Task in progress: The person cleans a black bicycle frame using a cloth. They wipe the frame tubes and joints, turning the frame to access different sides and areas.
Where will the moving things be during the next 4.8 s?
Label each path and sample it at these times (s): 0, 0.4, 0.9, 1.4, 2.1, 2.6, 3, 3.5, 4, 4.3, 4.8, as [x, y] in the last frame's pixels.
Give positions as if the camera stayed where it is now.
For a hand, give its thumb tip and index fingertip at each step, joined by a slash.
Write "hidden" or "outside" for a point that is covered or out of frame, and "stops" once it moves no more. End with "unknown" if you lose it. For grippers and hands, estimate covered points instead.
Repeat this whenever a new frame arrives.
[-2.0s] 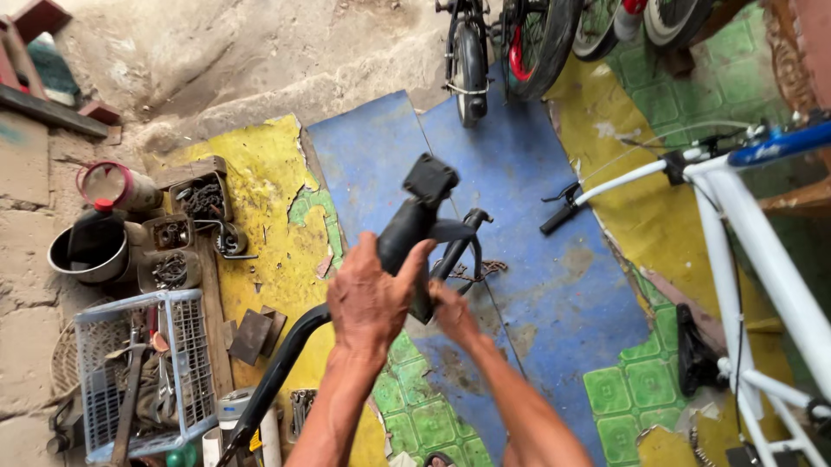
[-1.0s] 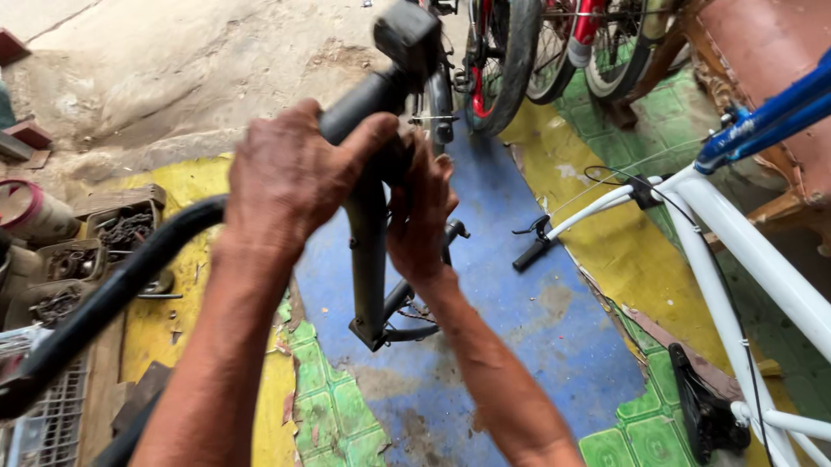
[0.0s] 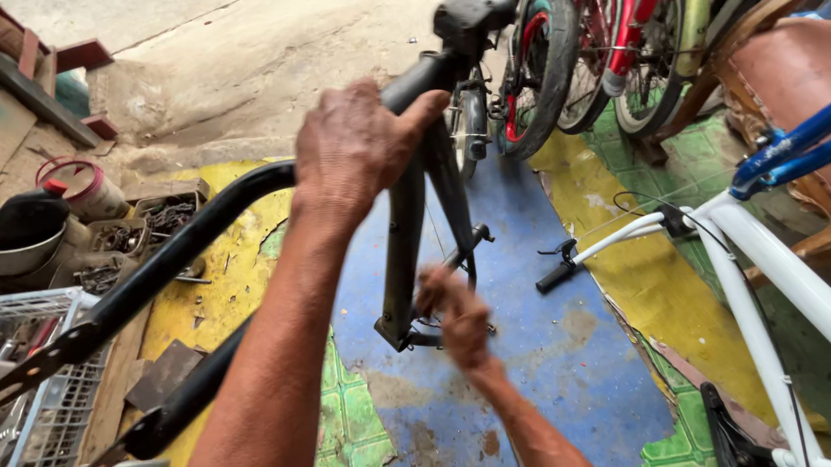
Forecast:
black bicycle frame with fork: [406, 221] [429, 206] [466, 208] [431, 208] [431, 243] [435, 239] [411, 238] [420, 245] [389, 245] [353, 304] [272, 407]
brown cleaning cloth: [428, 292] [411, 265] [442, 277] [436, 247] [427, 316] [434, 270] [420, 318] [480, 288] [455, 307] [442, 350] [483, 372]
left hand: [444, 100]/[380, 125] [481, 98]/[410, 107] [510, 95]/[442, 103] [464, 81]/[399, 96] [472, 126]/[404, 141] [468, 113]/[397, 123] [450, 113]/[376, 119] [502, 168]/[416, 149] [392, 161]/[349, 201] [288, 228]/[280, 264] [157, 340]/[192, 367]
right hand: [439, 282]/[424, 272] [414, 283]/[398, 260] [466, 289]/[465, 260] [429, 278]/[424, 256] [427, 312]/[407, 299] [421, 302]/[424, 274] [433, 325]/[417, 321] [462, 266]/[473, 245] [440, 303]/[444, 286] [428, 343]/[439, 326] [495, 322]/[483, 331]

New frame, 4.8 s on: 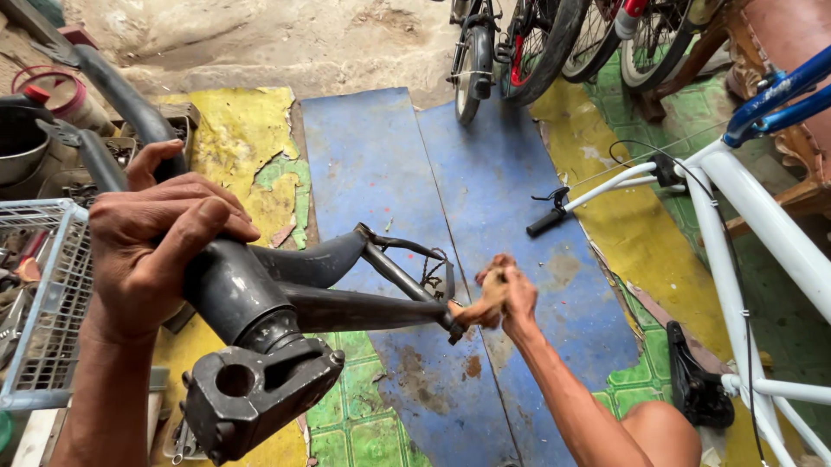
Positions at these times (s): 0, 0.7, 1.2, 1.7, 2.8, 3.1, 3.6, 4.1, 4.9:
black bicycle frame with fork: [318, 279] [294, 331] [398, 267] [419, 202] [422, 227] [418, 230] [421, 221] [436, 223] [433, 213]
brown cleaning cloth: [483, 301] [440, 290] [541, 210] [484, 193] [438, 214] [397, 184] [455, 231] [479, 144] [475, 190]
left hand: [219, 203]/[244, 239] [143, 293]/[45, 261] [249, 353]/[273, 352] [360, 298]/[352, 294] [376, 56]/[383, 62] [376, 58]/[382, 60] [375, 47]/[387, 63] [376, 48]/[387, 67] [392, 31]/[401, 44]
right hand: [498, 255]/[485, 265] [433, 267]/[426, 280] [564, 166]/[545, 171] [482, 165]/[500, 159] [427, 187]/[436, 169] [389, 111]/[412, 117] [434, 208]/[455, 202] [490, 41]/[506, 2] [476, 161]/[459, 177]

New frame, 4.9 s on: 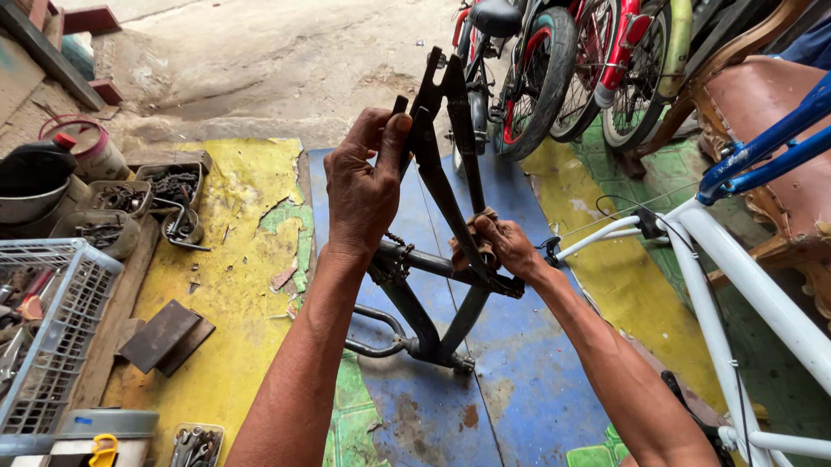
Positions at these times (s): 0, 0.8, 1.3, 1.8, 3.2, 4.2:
black bicycle frame with fork: [435, 266] [429, 275] [456, 284] [454, 280] [446, 284] [445, 284]
brown cleaning cloth: [473, 244] [394, 226] [384, 257] [397, 287] [403, 255] [409, 271]
left hand: [407, 116]/[413, 125] [400, 120]/[401, 126] [405, 125]/[410, 134] [405, 122]/[407, 134] [400, 140]/[404, 143] [403, 134]/[408, 137]
right hand: [473, 218]/[457, 231] [364, 200]/[374, 188] [386, 273]/[395, 240] [431, 305]/[415, 282] [376, 266]/[379, 255] [413, 277]/[421, 251]

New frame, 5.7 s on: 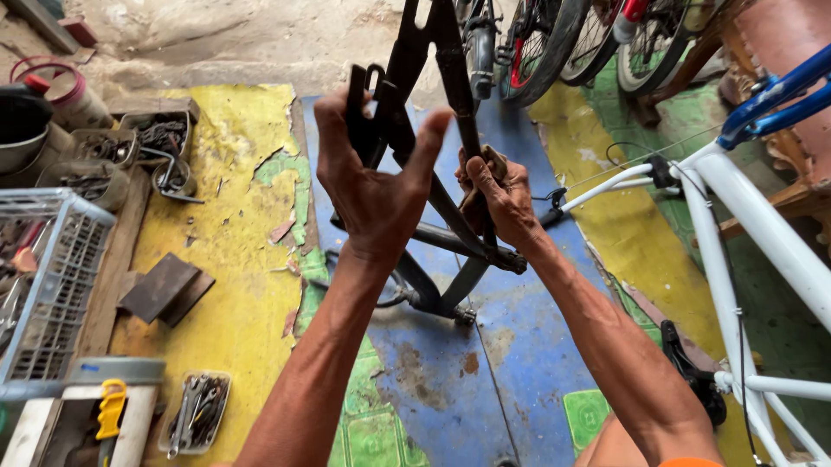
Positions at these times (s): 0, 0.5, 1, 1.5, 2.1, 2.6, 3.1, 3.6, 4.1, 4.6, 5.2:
black bicycle frame with fork: [439, 237] [431, 202] [411, 230] [396, 229] [401, 226] [401, 226] [314, 258] [264, 282] [261, 293] [382, 272] [423, 282]
brown cleaning cloth: [480, 182] [439, 246] [348, 275] [338, 259] [429, 199] [429, 218] [382, 255] [428, 299] [418, 285] [523, 222] [554, 247]
right hand: [475, 163]/[463, 167] [455, 210]/[449, 223] [365, 249]/[362, 262] [306, 262]/[314, 240] [446, 199]/[426, 182] [452, 186]/[425, 217] [396, 233]/[374, 249] [450, 277]/[435, 296] [430, 246]/[426, 252] [518, 196]/[525, 188] [555, 227]/[559, 226]

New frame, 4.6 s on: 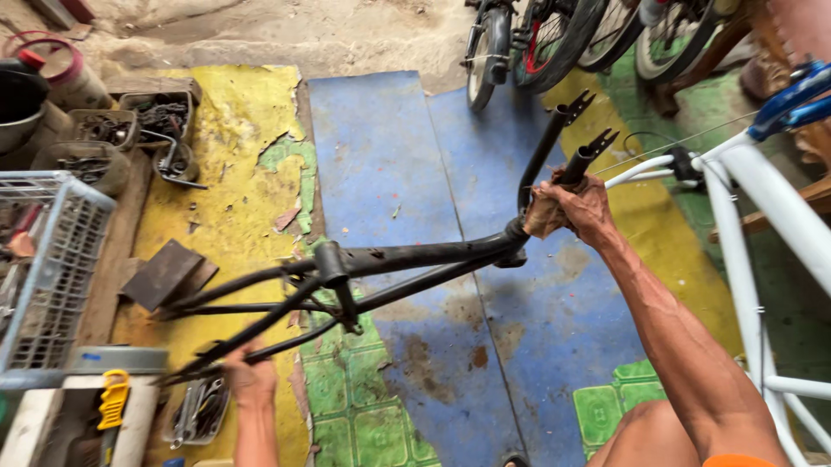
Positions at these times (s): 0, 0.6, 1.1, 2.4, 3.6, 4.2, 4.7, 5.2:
black bicycle frame with fork: [396, 262] [436, 272] [449, 278] [443, 299] [448, 288] [441, 284] [442, 288] [457, 282]
brown cleaning cloth: [545, 211] [574, 238] [581, 249] [456, 283] [396, 271] [347, 265] [358, 290] [383, 283]
left hand: [242, 329]/[241, 331] [347, 328]/[334, 354] [403, 312]/[378, 284] [410, 333]/[389, 298] [392, 327]/[368, 299] [395, 326]/[338, 270] [386, 325]/[350, 277] [393, 326]/[368, 280]
right hand: [540, 184]/[548, 176] [576, 218]/[580, 216] [604, 235]/[612, 231] [455, 279]/[447, 286] [399, 269]/[394, 271] [351, 277]/[354, 272] [373, 306]/[375, 307] [394, 289]/[385, 276]

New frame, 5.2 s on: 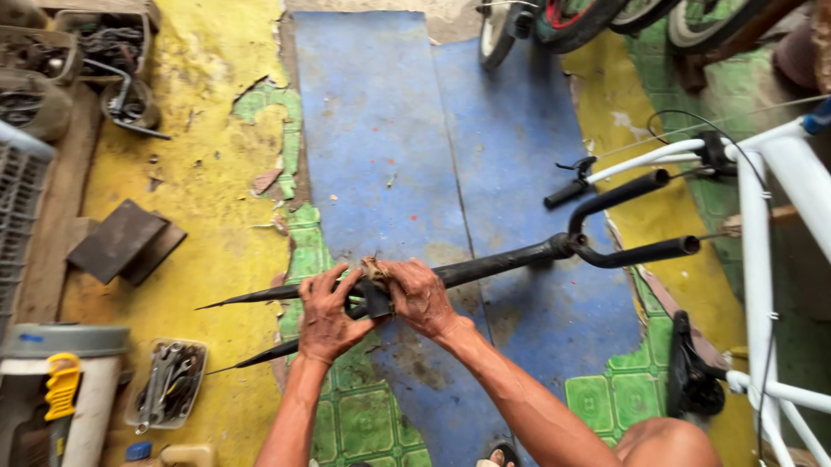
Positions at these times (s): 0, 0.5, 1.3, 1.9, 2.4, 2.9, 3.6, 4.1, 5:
black bicycle frame with fork: [461, 274] [445, 276] [441, 273] [442, 273] [428, 267] [420, 264] [416, 273] [432, 281] [439, 267]
brown cleaning cloth: [377, 271] [476, 252] [413, 262] [447, 257] [455, 246] [438, 250] [433, 251] [422, 262] [410, 253]
small pinkish sandpaper piece: outside outside outside outside outside outside outside [117, 201] [394, 211]
left hand: [385, 318]/[359, 266] [385, 315]/[356, 280] [383, 310]/[356, 276] [380, 284]/[361, 278] [325, 290]/[297, 259] [196, 315]/[170, 300] outside unknown
right hand: [389, 278]/[378, 263] [490, 262]/[473, 246] [431, 268]/[420, 256] [459, 248]/[451, 239] [461, 232]/[455, 224] [444, 240]/[433, 229] [444, 248]/[438, 240] [437, 265]/[433, 257] [417, 260]/[411, 254]

